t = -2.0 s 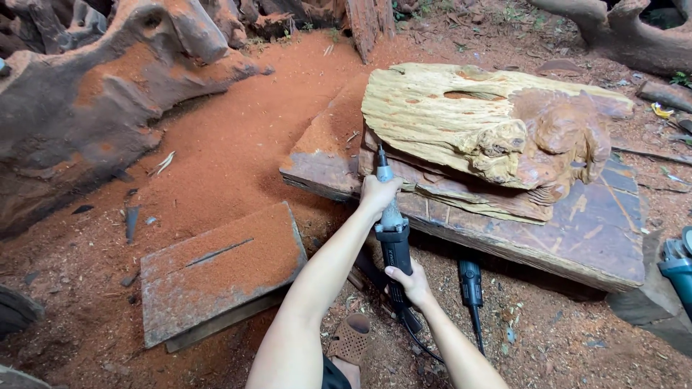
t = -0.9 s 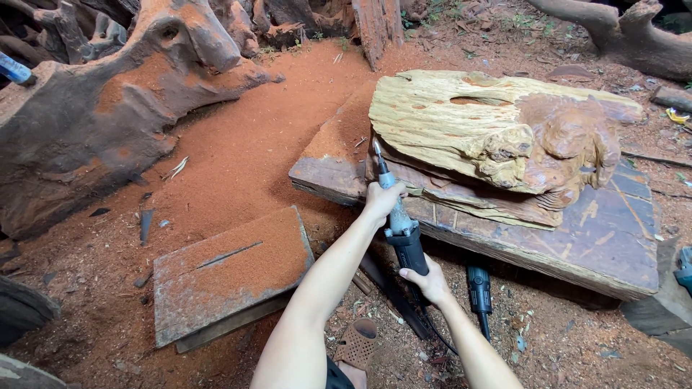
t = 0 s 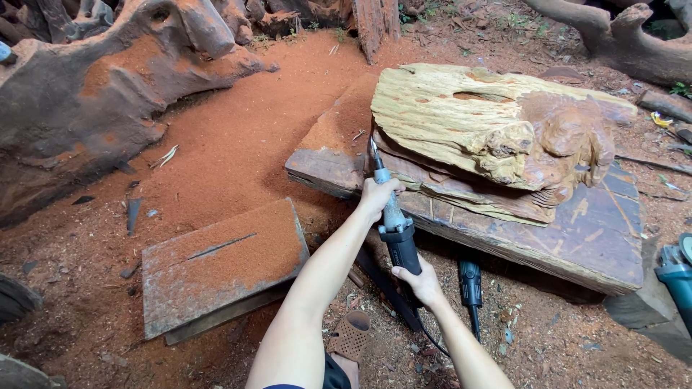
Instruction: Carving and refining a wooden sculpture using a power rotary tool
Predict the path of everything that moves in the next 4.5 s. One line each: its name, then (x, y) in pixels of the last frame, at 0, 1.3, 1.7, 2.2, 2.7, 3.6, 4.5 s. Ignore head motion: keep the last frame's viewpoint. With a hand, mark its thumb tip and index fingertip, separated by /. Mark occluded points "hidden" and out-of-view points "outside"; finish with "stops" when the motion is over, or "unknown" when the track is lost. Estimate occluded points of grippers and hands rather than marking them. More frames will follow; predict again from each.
black and silver rotary die grinder: (397, 229) (390, 231) (389, 231) (381, 230) (375, 228) (374, 226) (381, 230)
right hand: (393, 269)/(401, 268) (380, 269)/(390, 271) (380, 268)/(390, 272) (366, 269)/(377, 272) (359, 265)/(371, 266) (361, 264)/(370, 266) (370, 270)/(376, 273)

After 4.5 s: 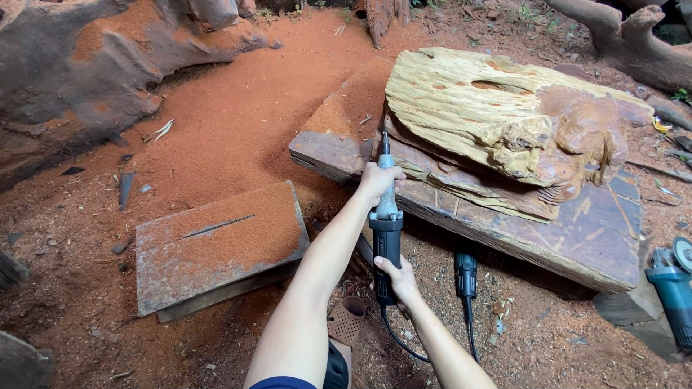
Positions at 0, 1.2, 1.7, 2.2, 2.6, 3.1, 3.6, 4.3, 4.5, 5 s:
black and silver rotary die grinder: (386, 219) (400, 211) stops
left hand: (403, 176)/(402, 177) (407, 165)/(402, 168) (412, 165)/(402, 167) (414, 167)/(401, 169) (412, 168)/(403, 170) (417, 171)/(409, 174) (414, 175)/(404, 176) stops
right hand: (373, 259)/(379, 262) (394, 253)/(400, 255) (393, 253)/(397, 256) (395, 255)/(398, 257) (397, 254)/(401, 256) (397, 256)/(401, 256) (392, 259)/(397, 258) (399, 254)/(405, 253) (398, 254)/(404, 252) (400, 248)/(407, 246)

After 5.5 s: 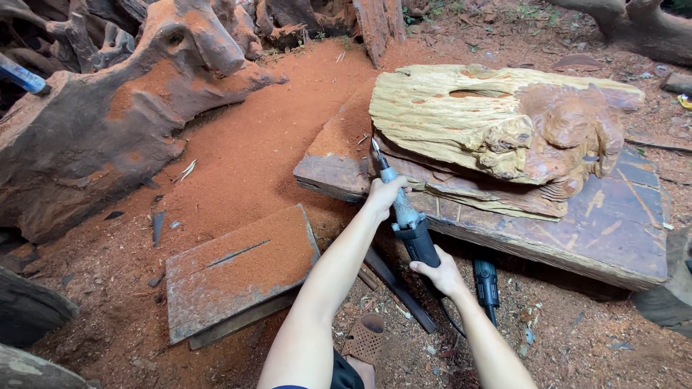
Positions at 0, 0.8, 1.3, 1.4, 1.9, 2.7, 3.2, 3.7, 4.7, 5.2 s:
black and silver rotary die grinder: (410, 225) (408, 225) (411, 223) (410, 221) (409, 221) (411, 224) (415, 232) stops
left hand: (412, 184)/(405, 185) (409, 182)/(404, 184) (416, 179)/(410, 180) (416, 175)/(407, 175) (419, 175)/(406, 174) (413, 176)/(409, 176) (421, 181)/(417, 180) (425, 188)/(418, 188) (427, 197)/(419, 193) (419, 193)/(414, 191)
right hand: (410, 262)/(421, 257) (409, 263)/(419, 258) (409, 263)/(417, 262) (409, 261)/(418, 260) (405, 262)/(412, 262) (409, 266)/(418, 263) (412, 273)/(422, 271) (418, 276)/(425, 273) (414, 280)/(419, 276) (416, 276)/(421, 269)

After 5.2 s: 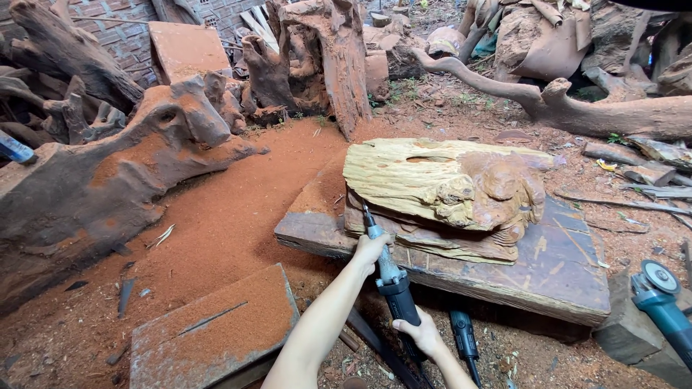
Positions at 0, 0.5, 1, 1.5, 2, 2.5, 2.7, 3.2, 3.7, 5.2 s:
left hand: (391, 242)/(387, 240) (403, 243)/(391, 245) (397, 247)/(392, 251) (395, 243)/(391, 245) (406, 249)/(399, 251) (400, 247)/(393, 250) (398, 245)/(393, 250) (391, 246)/(385, 247) (405, 248)/(400, 249) (402, 246)/(397, 246)
right hand: (395, 322)/(399, 316) (393, 324)/(401, 324) (387, 325)/(394, 325) (392, 317)/(401, 313) (391, 329)/(398, 329) (382, 329)/(390, 330) (386, 330)/(394, 330) (388, 323)/(396, 321) (392, 327)/(399, 328) (394, 329)/(402, 328)

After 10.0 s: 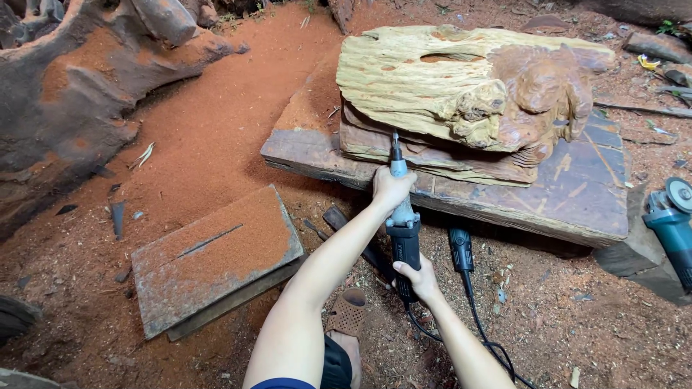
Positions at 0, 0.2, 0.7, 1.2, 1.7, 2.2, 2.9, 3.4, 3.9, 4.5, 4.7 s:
black and silver rotary die grinder: (402, 224) (401, 223) (396, 221) (395, 218) (404, 221) (408, 215) (415, 225) (424, 229) (428, 232) (422, 236) (422, 236)
left hand: (415, 179)/(402, 176) (409, 176)/(400, 179) (404, 174)/(401, 172) (401, 171)/(399, 169) (409, 176)/(408, 180) (410, 165)/(402, 166) (423, 176)/(421, 177) (428, 180)/(427, 182) (440, 184)/(436, 189) (436, 188)/(425, 183) (433, 187)/(423, 185)
right hand: (385, 266)/(395, 265) (390, 263)/(398, 263) (390, 260)/(396, 258) (393, 255)/(400, 253) (398, 260)/(406, 260) (407, 249)/(415, 247) (408, 266)/(415, 265) (416, 271)/(423, 271) (418, 275)/(424, 278) (407, 281)/(412, 280) (409, 279)/(415, 280)

